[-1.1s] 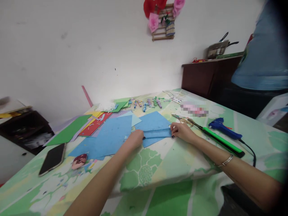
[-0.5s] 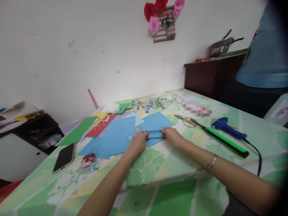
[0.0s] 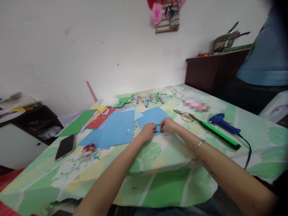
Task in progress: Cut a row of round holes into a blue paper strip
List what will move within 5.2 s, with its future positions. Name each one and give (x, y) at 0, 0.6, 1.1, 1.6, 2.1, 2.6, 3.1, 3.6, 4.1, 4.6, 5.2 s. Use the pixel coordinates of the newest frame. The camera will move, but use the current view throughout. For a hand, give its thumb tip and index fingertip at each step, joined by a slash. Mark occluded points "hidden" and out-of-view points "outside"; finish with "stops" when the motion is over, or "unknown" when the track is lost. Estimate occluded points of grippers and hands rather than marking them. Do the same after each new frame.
folded blue paper strip: (158, 128) (159, 129) (158, 128) (157, 127) (157, 127) (157, 126) (157, 126) (156, 125) (154, 125) (152, 125) (151, 125)
left hand: (159, 131)/(158, 127) (158, 132)/(158, 129) (159, 130)/(158, 127) (156, 131)/(155, 127) (156, 129)/(155, 126) (158, 131)/(158, 127) (156, 132)/(156, 128) (152, 130)/(152, 126) (154, 128)/(154, 125) (151, 127)/(151, 125) (150, 127)/(149, 124)
right hand: (159, 129)/(159, 128) (160, 131)/(160, 129) (159, 129)/(160, 126) (159, 130)/(158, 126) (158, 129)/(158, 126) (157, 129)/(157, 126) (160, 129)/(159, 125) (161, 126)/(160, 124) (158, 129)/(158, 126) (153, 128)/(153, 125) (152, 127)/(153, 123)

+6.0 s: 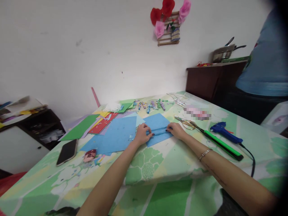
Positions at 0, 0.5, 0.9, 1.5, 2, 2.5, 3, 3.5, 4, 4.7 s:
right hand: (166, 130)/(166, 127) (166, 127)/(167, 125) (166, 128)/(167, 126) (166, 128)/(166, 126) (160, 130)/(160, 128) (160, 129)/(160, 127) (166, 128)/(166, 128) (166, 126)/(166, 125) stops

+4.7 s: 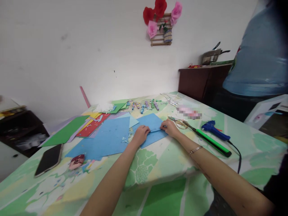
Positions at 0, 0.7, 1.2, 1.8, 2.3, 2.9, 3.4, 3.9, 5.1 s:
folded blue paper strip: (155, 130) (152, 130) (151, 131) (153, 130) (153, 130) (152, 130) (152, 130) (151, 130) (144, 126)
left hand: (151, 132)/(150, 129) (145, 132)/(144, 129) (142, 133)/(142, 131) (146, 132)/(145, 128) (151, 133)/(150, 129) (150, 133)/(149, 129) (147, 132)/(147, 128) (146, 132)/(146, 128) (141, 120)/(142, 119)
right hand: (159, 127)/(159, 124) (159, 127)/(159, 124) (159, 126)/(159, 124) (158, 125)/(158, 124) (155, 128)/(155, 126) (155, 128)/(154, 126) (156, 128)/(156, 126) (155, 129)/(154, 127) (146, 132)/(145, 131)

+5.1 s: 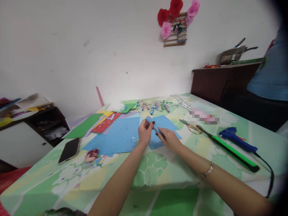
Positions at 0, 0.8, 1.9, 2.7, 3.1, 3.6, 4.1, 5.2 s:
folded blue paper strip: (155, 127) (162, 139) (165, 140) (168, 142) (170, 144) (172, 143) (172, 143) (169, 145)
left hand: (153, 121)/(153, 120) (163, 129)/(166, 127) (168, 141)/(171, 139) (166, 141)/(167, 142) (172, 148)/(168, 147) (173, 148)/(170, 147) (173, 148)/(170, 147) (170, 150)/(169, 146)
right hand: (157, 134)/(155, 132) (164, 123)/(160, 119) (171, 127)/(164, 124) (174, 127)/(164, 126) (173, 131)/(165, 125) (176, 131)/(169, 125) (176, 131)/(168, 123) (173, 132)/(170, 129)

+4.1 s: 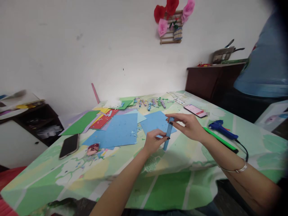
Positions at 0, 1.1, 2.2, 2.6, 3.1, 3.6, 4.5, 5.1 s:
folded blue paper strip: (168, 134) (166, 136) (155, 128) (155, 129) (156, 132) (158, 134) (155, 131) (156, 134)
left hand: (169, 138)/(167, 137) (167, 140)/(166, 137) (157, 126)/(161, 129) (160, 129)/(164, 130) (162, 134)/(165, 133) unknown
right hand: (172, 122)/(166, 116) (170, 123)/(167, 121) (152, 116)/(156, 116) (155, 117)/(156, 117) (156, 123)/(155, 121) (159, 120)/(158, 119) (157, 118)/(155, 117) (153, 117)/(156, 117)

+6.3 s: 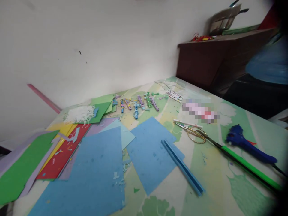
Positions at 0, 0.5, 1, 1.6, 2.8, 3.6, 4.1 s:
folded blue paper strip: (181, 164) (181, 164) (181, 164) (194, 150) (199, 139) (178, 176) (180, 183)
notched blue paper sheet: (153, 151) (153, 151) (153, 151) (144, 156) hidden (113, 173) (114, 175)

